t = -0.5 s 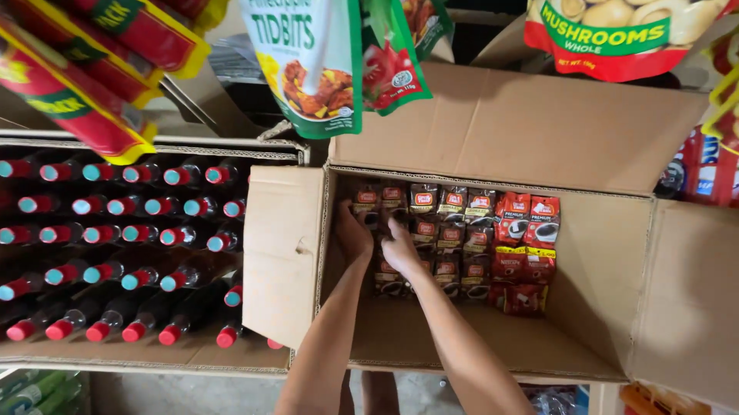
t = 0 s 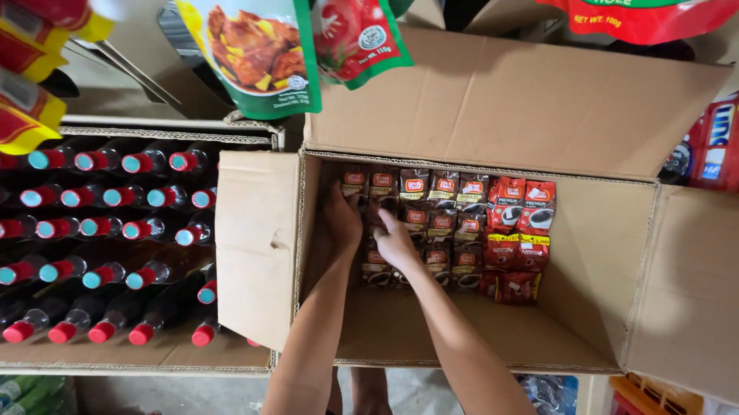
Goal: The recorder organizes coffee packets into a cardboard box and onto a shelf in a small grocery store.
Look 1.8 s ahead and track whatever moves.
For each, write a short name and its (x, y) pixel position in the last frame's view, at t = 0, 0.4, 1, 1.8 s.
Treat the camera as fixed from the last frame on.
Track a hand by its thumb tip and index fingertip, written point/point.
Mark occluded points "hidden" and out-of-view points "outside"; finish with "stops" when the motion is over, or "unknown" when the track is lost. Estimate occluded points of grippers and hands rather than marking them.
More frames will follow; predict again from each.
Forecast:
left hand: (354, 194)/(337, 179) (361, 196)/(340, 178) (375, 208)/(355, 180) (359, 213)/(346, 189)
right hand: (375, 229)/(379, 208) (374, 232)/(369, 212) (381, 245)/(376, 221) (405, 253)/(398, 231)

